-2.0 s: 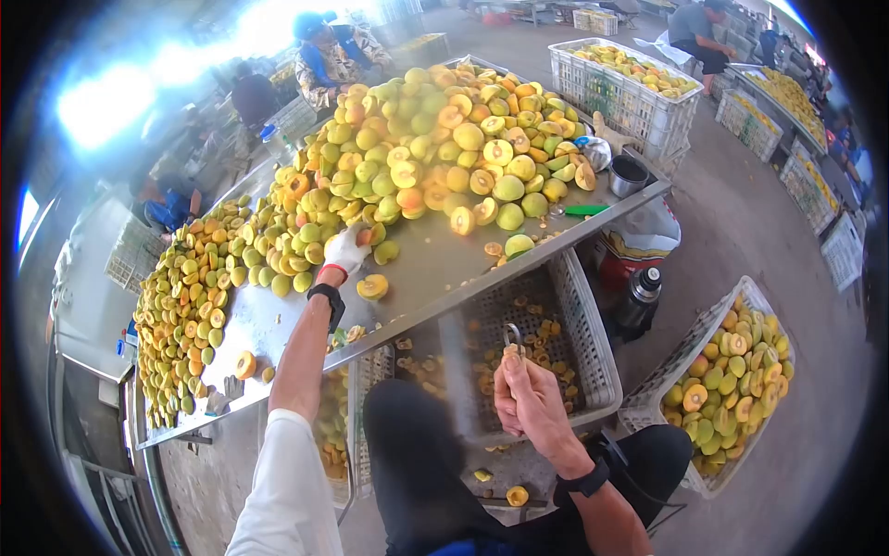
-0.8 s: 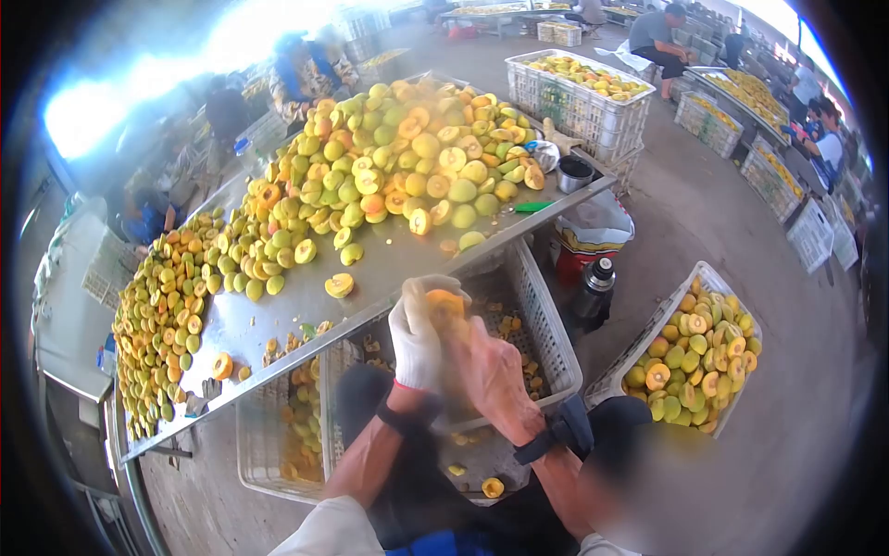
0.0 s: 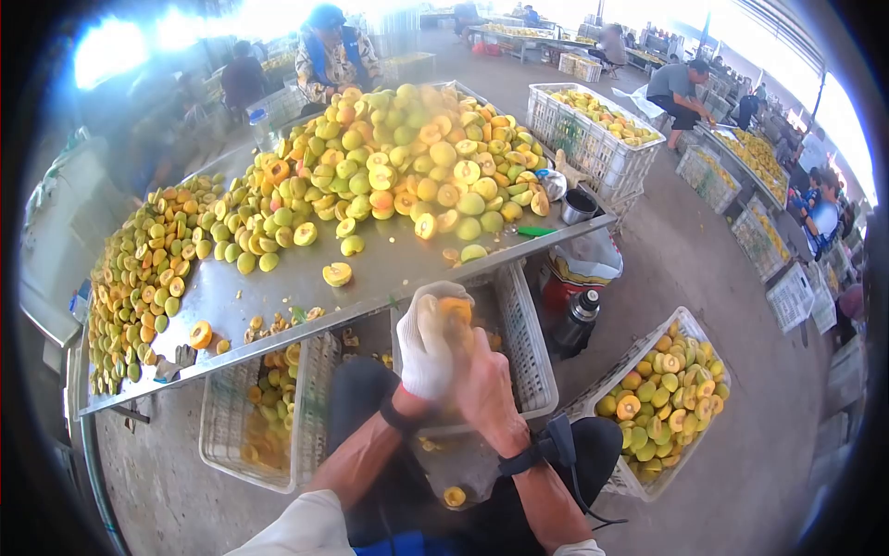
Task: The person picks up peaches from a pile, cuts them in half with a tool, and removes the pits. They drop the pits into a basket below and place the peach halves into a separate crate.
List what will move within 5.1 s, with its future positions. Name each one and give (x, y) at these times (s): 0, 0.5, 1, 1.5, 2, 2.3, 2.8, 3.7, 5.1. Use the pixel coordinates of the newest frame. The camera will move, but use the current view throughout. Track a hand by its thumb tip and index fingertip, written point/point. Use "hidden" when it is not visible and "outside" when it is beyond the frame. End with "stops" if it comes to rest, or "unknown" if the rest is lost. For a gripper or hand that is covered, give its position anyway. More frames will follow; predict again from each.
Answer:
pitting tool with wooden handle: (463, 331) (453, 348) (456, 365) (451, 348) (452, 365) (469, 416) (479, 391) (527, 263) (463, 306)
orange peach half: (454, 311) (451, 328) (458, 347) (426, 309) hidden hidden hidden hidden hidden
yellow-green peach half: (306, 234) (306, 234) (306, 234) (306, 234) (306, 234) (306, 234) (308, 232) (418, 274) (444, 286)
left hand: (429, 297)/(458, 296) (434, 296)/(464, 318) (453, 319)/(467, 340) (402, 281)/(438, 291) (239, 345)/(237, 341) (278, 286)/(274, 284) (310, 238)/(304, 228) (413, 257)/(427, 257) (422, 258)/(455, 264)
right hand: (450, 347)/(464, 348) (446, 358)/(450, 375) (452, 369)/(465, 399) (451, 359)/(456, 391) (447, 376)/(465, 384) (463, 420)/(477, 414) (477, 400)/(486, 395) (521, 268)/(510, 270) (453, 317)/(471, 316)

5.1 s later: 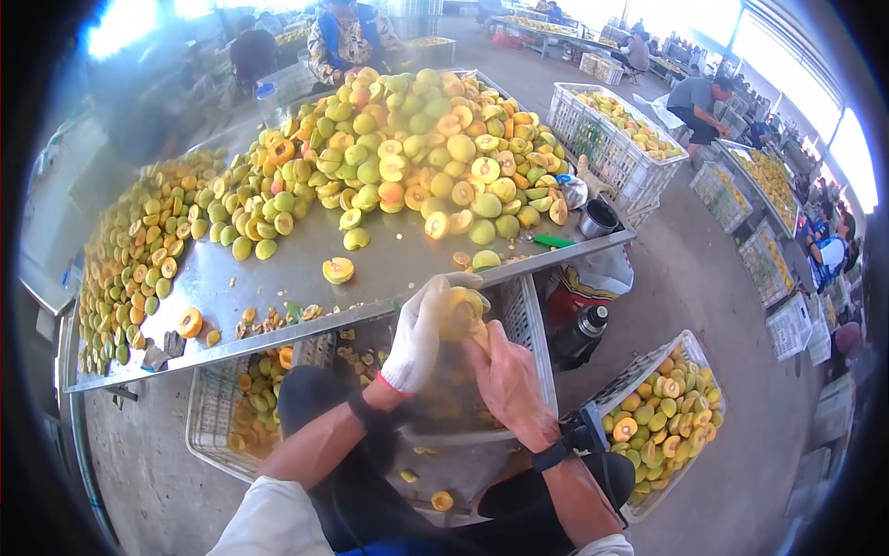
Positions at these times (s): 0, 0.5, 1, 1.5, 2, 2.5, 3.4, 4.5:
pitting tool with wooden handle: (478, 331) (462, 330) (480, 344) (513, 325) (506, 314) (486, 320) (466, 324) (492, 329)
green peach half: (357, 239) (357, 239) (357, 239) (357, 239) (359, 236) (399, 247) (459, 297) (308, 300)
left hand: (440, 279)/(475, 285) (445, 272)/(470, 298) (450, 261)/(491, 282) (252, 324)/(243, 321) (365, 243)/(357, 234) (391, 241)/(400, 237) (438, 276)/(466, 282) (285, 265)/(325, 269)
right hand: (466, 343)/(485, 341) (451, 343)/(461, 350) (486, 341)/(478, 384) (519, 318)/(504, 360) (507, 317)/(496, 354) (479, 333)/(476, 348) (458, 330)/(458, 326) (485, 346)/(491, 350)

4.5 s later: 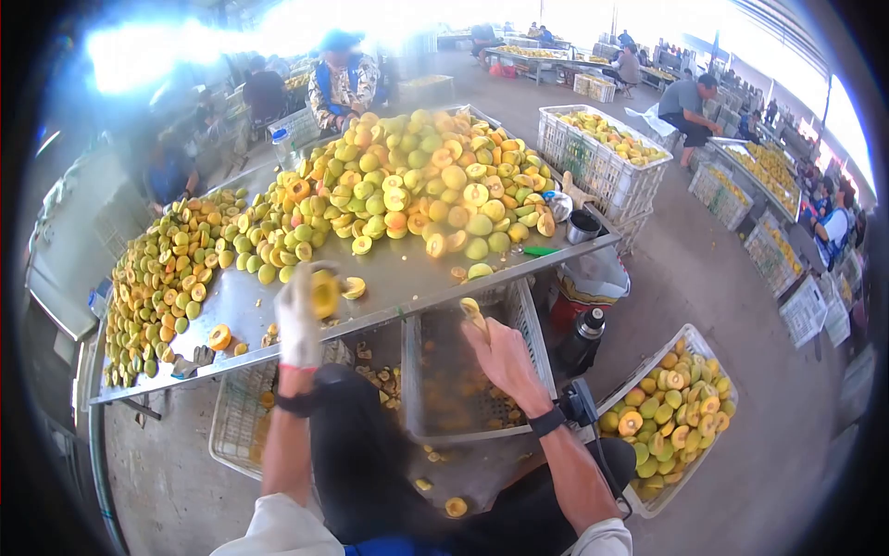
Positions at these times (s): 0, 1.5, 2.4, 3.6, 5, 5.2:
pitting tool with wooden handle: (475, 317) (498, 367) (442, 388) (441, 316) (471, 317) (470, 316)
yellow-orange peach half: (436, 246) (440, 253) (414, 295) (429, 296) hidden hidden
left hand: (306, 259)/(336, 266) (446, 253)/(440, 240) (402, 286)/(425, 278) (398, 268)/(434, 275) (311, 294)/(307, 287) (352, 292)/(343, 279)
right hand: (468, 330)/(477, 337) (501, 374)/(508, 381) (461, 345)/(439, 335) (432, 328)/(449, 334) (476, 309)/(473, 356) (474, 309)/(473, 358)

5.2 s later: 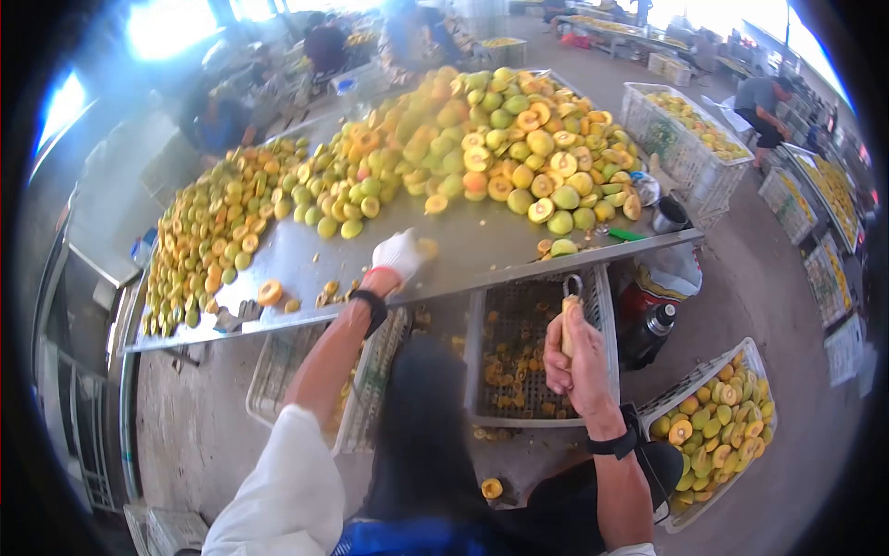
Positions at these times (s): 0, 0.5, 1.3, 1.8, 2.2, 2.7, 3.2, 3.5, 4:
pitting tool with wooden handle: (571, 306) (560, 318) (564, 302) (566, 315) (579, 305) (596, 288) (597, 296) (576, 306) (586, 302)
yellow peach half: (424, 249) (313, 287) hidden hidden hidden hidden hidden hidden hidden
yellow peach half: hidden hidden hidden hidden hidden hidden hidden (526, 244) (581, 269)
left hand: (422, 254)/(413, 239) (321, 294)/(306, 269) (314, 406)/(314, 403) (335, 293)/(337, 297) (363, 188)/(354, 180) (464, 142)/(448, 139) (487, 221)/(482, 206) (527, 225)/(534, 222) (564, 237)/(593, 266)
right hand: (577, 299)/(567, 354) (568, 310)/(549, 344) (574, 295)/(557, 324) (573, 305)/(558, 339) (584, 296)/(567, 333) (602, 284)/(584, 326) (601, 296)/(583, 332) (574, 316)/(572, 328) (577, 310)/(584, 307)

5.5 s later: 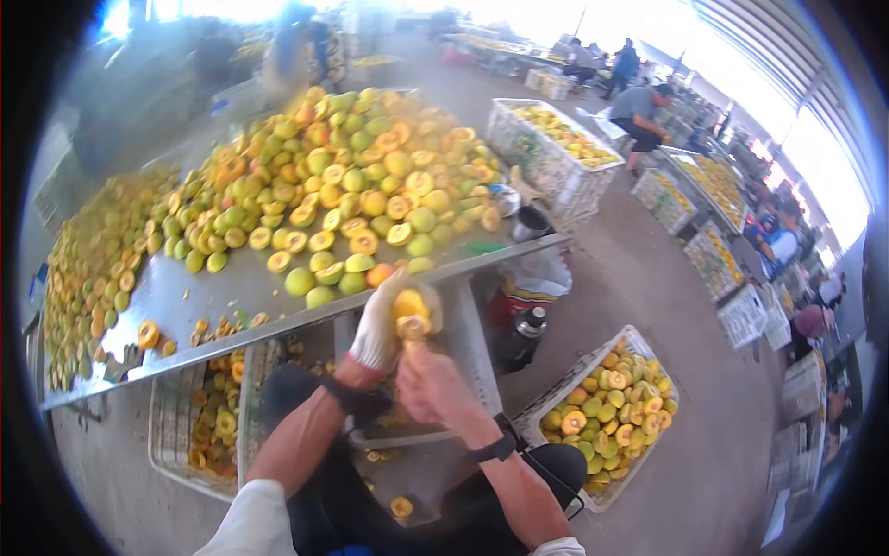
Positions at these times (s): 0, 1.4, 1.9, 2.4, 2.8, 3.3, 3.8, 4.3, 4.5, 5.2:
pitting tool with wooden handle: (413, 338) (417, 339) (396, 339) (429, 329) (417, 333) (405, 347) (413, 354) (416, 339) (411, 334) (396, 345)
yellow peach half: (279, 260) (280, 260) (331, 272) (397, 299) (402, 309) (402, 324) (413, 317) hidden hidden hidden
yellow-green peach half: (300, 281) (300, 281) (300, 281) (300, 281) (300, 281) (300, 281) (300, 281) (300, 281) (300, 281) (321, 290)
left hand: (400, 273)/(428, 300) (319, 264)/(332, 251) (340, 288)/(345, 261) (401, 301)/(421, 285) (378, 276)/(414, 294) (376, 298)/(409, 315) (382, 285)/(425, 308) (203, 319)/(204, 325) (240, 299)/(239, 294) (302, 270)/(324, 273)
right hand: (410, 349)/(415, 388) (411, 350)/(419, 364) (391, 355)/(399, 358) (418, 341)/(433, 342) (406, 340)/(417, 337) (396, 359)/(403, 357) (415, 348)/(412, 388) (420, 340)/(413, 383) (413, 337)/(408, 375) (388, 361)/(398, 365)

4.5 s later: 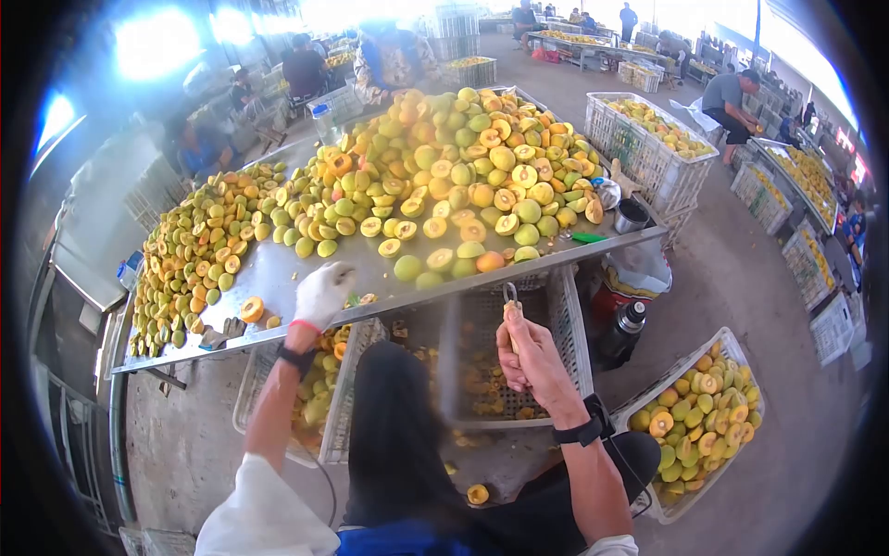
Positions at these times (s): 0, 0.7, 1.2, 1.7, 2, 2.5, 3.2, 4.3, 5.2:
pitting tool with wooden handle: (513, 309) (498, 318) (522, 313) (495, 328) (478, 329) (501, 330) (512, 302) (516, 312) (475, 336)
yellow-green peach half: (407, 268) (431, 270) (511, 297) (489, 304) (481, 308) (495, 294) hidden hidden hidden
green peach half: (390, 249) (390, 249) (390, 249) (390, 249) (390, 249) (390, 249) (390, 249) (501, 293) (477, 307)
left hand: (351, 276)/(350, 272) (412, 249)/(434, 254) (492, 274)/(520, 272) (471, 270)/(501, 294) (462, 270)/(495, 299) (462, 258)/(510, 280) (324, 271)/(323, 273) (499, 300)/(523, 282) (455, 265)/(497, 300)
right hand: (514, 311)/(506, 348) (489, 332)/(498, 338) (510, 323)/(526, 326) (485, 336)/(492, 337) (471, 335)/(479, 364) (499, 333)/(491, 373) (509, 302)/(502, 341) (505, 323)/(506, 321) (477, 334)/(477, 375)

